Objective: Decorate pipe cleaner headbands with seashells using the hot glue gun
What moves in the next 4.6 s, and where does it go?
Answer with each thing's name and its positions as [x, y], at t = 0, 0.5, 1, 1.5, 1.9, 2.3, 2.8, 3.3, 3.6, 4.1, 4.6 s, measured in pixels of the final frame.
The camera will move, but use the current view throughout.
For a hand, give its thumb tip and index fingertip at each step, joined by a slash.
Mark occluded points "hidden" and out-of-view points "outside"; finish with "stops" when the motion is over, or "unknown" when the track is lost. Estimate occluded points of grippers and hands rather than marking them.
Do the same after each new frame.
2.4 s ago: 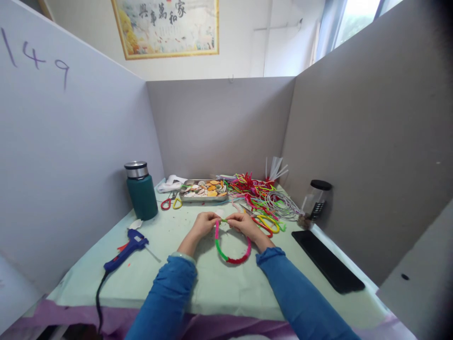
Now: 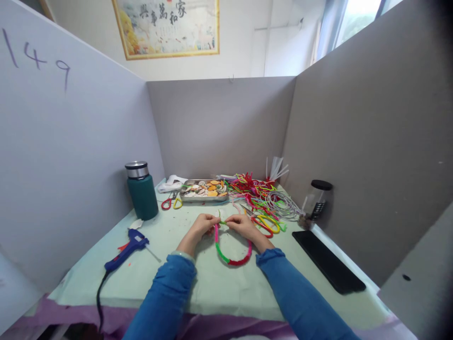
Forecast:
left hand: [223, 219]/[219, 226] [223, 219]/[217, 222] [223, 218]/[223, 220] [225, 221]/[223, 222] [225, 223]/[224, 218] [223, 225]/[224, 219] stops

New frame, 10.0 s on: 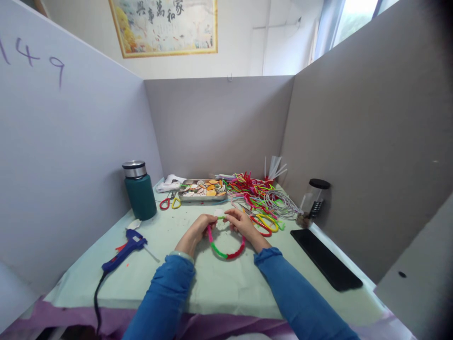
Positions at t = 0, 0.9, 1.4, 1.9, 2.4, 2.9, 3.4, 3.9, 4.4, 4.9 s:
multicolored pipe cleaner headband: [232, 256] [239, 198] [227, 186] [224, 193] [223, 195] [223, 193] [226, 208] [224, 215] [224, 218] [223, 220]
left hand: [218, 218]/[215, 225] [216, 210]/[214, 212] [222, 217]/[219, 220] [219, 219]/[215, 224] [217, 222]/[212, 227] [211, 205]/[212, 211] [217, 211]/[217, 216] [222, 215]/[221, 222] stops
right hand: [227, 217]/[226, 215] [234, 207]/[234, 212] [228, 213]/[229, 216] [228, 218]/[229, 221] [228, 218]/[230, 221] [230, 212]/[232, 220] [234, 210]/[234, 217] [227, 216]/[224, 218] [226, 219]/[225, 224] [225, 220]/[225, 224]

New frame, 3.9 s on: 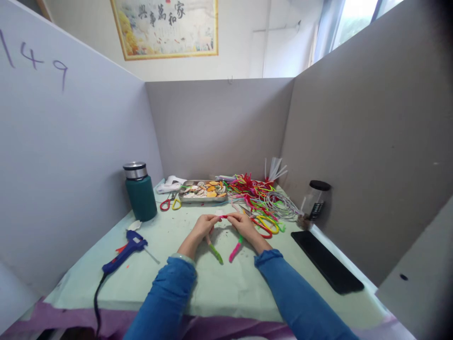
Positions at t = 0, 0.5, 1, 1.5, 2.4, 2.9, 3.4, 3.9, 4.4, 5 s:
multicolored pipe cleaner headband: [224, 216] [224, 220] [224, 221] [223, 222] [222, 216] [226, 201] [225, 193] [227, 190] [223, 196] [221, 197]
left hand: [222, 217]/[222, 224] [223, 220]/[221, 226] [224, 220]/[219, 225] [223, 222]/[221, 224] [218, 215]/[216, 221] [213, 206]/[214, 212] [213, 213]/[211, 216] [221, 215]/[217, 215] [216, 220]/[215, 223] [213, 221]/[213, 222]
right hand: [227, 218]/[225, 219] [226, 220]/[225, 225] [225, 222]/[226, 226] [225, 222]/[226, 226] [226, 217]/[225, 218] [235, 209]/[233, 210] [231, 212]/[232, 208] [230, 213]/[230, 218] [228, 219]/[228, 222] [228, 220]/[228, 224]

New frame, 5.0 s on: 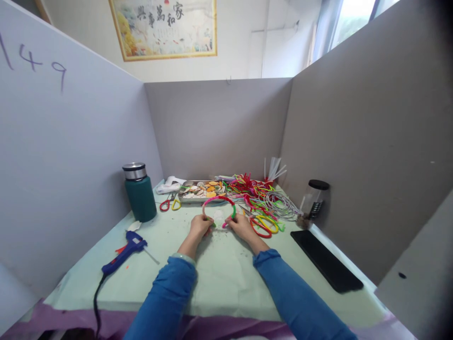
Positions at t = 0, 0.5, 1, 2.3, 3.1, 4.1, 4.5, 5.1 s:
multicolored pipe cleaner headband: [221, 197] [221, 198] [224, 190] stops
left hand: [213, 221]/[213, 222] [214, 221]/[213, 224] [221, 217]/[218, 219] [226, 223]/[219, 220] stops

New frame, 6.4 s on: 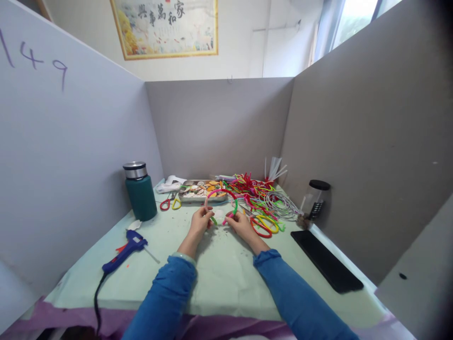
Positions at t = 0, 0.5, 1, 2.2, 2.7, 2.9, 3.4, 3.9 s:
multicolored pipe cleaner headband: [223, 190] [223, 194] [221, 205] [222, 217] [224, 211] stops
left hand: [215, 211]/[212, 209] [210, 207]/[209, 208] [210, 209]/[208, 208] [218, 215]/[220, 217] stops
right hand: [226, 218]/[227, 218] [231, 212]/[233, 218] [233, 215]/[230, 209] [228, 217]/[225, 221] [231, 213]/[229, 218] [230, 213]/[228, 214] [230, 214]/[227, 216] [234, 212]/[232, 218]

